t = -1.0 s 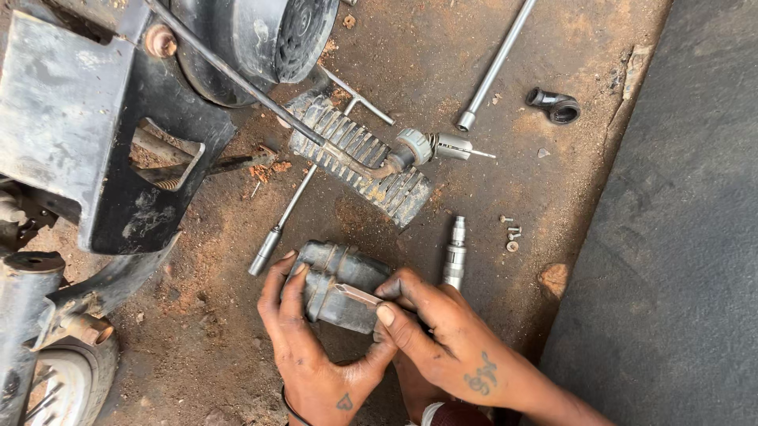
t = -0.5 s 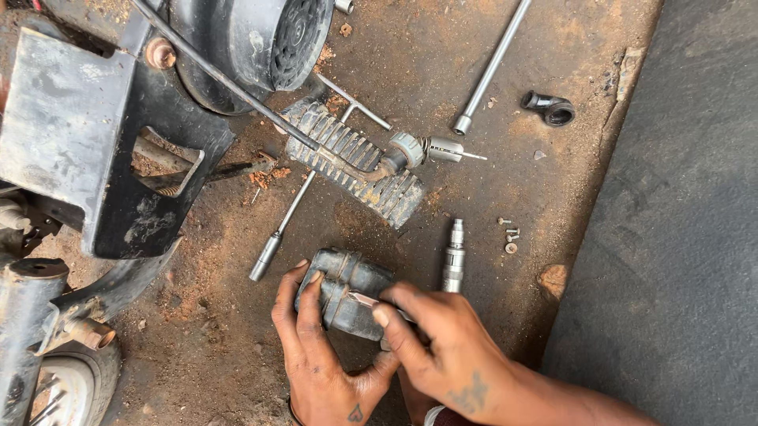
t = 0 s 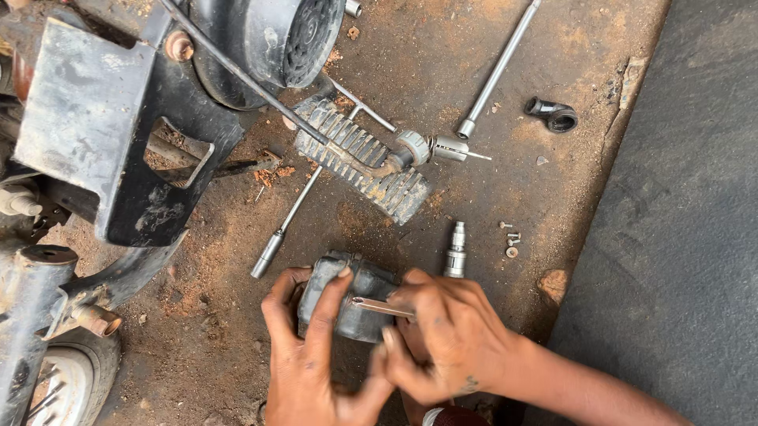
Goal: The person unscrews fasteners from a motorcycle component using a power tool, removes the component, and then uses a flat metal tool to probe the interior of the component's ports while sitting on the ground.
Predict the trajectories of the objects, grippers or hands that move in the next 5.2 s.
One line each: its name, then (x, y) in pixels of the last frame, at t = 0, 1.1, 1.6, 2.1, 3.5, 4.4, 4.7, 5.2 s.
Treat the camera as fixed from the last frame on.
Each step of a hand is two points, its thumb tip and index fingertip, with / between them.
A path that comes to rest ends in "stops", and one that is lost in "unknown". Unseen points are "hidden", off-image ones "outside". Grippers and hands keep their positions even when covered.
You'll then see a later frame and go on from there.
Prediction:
dark grey plastic housing: (348, 298) (346, 302) (342, 307) (342, 314) (339, 315) (339, 314) (344, 312) (344, 311)
long metal screwdriver bit: (388, 309) (394, 323) (383, 322) (393, 325) (387, 330) (383, 333) (394, 329) (400, 328)
left hand: (380, 347)/(338, 276) (367, 332)/(361, 304) (355, 334)/(346, 295) (366, 341)/(360, 321) (368, 358)/(355, 323) (369, 361)/(355, 322) (368, 344)/(358, 320) (370, 352)/(357, 319)
right hand: (390, 327)/(400, 301) (388, 338)/(391, 301) (402, 337)/(399, 338) (410, 352)/(401, 317) (405, 343)/(403, 335) (401, 346)/(406, 332) (411, 345)/(407, 322) (414, 339)/(413, 336)

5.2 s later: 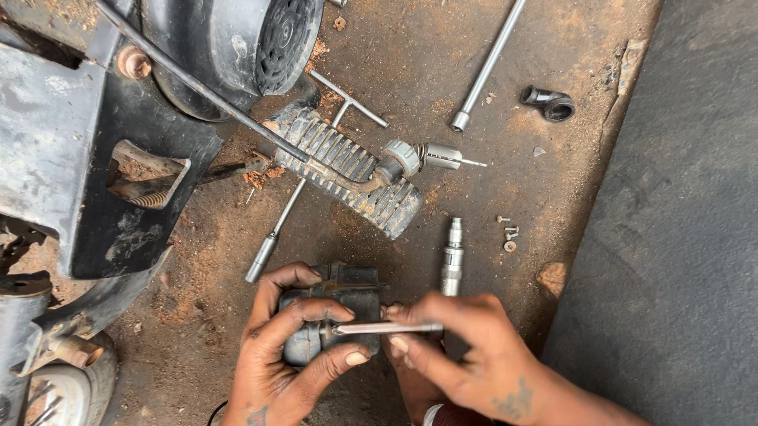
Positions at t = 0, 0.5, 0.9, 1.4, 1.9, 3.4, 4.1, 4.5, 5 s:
dark grey plastic housing: (330, 310) (327, 306) (331, 309) (339, 312) (357, 315) (363, 328) stops
long metal screwdriver bit: (388, 328) (373, 326) (379, 327) (414, 277) (386, 280) (389, 294) (405, 277) (399, 280) (394, 282)
left hand: (357, 353)/(344, 318) (348, 339)/(337, 317) (360, 346)/(345, 318) (365, 343)/(351, 308) (405, 369)/(349, 276) (412, 382)/(357, 293) (413, 375)/(356, 289) (415, 371)/(359, 292) (412, 368)/(356, 289)
right hand: (402, 340)/(401, 336) (410, 316)/(393, 340) (401, 346)/(399, 338) (419, 314)/(396, 305) (393, 336)/(387, 306) (404, 354)/(410, 328) (409, 369)/(397, 309) (409, 352)/(404, 316) (405, 353)/(406, 323)

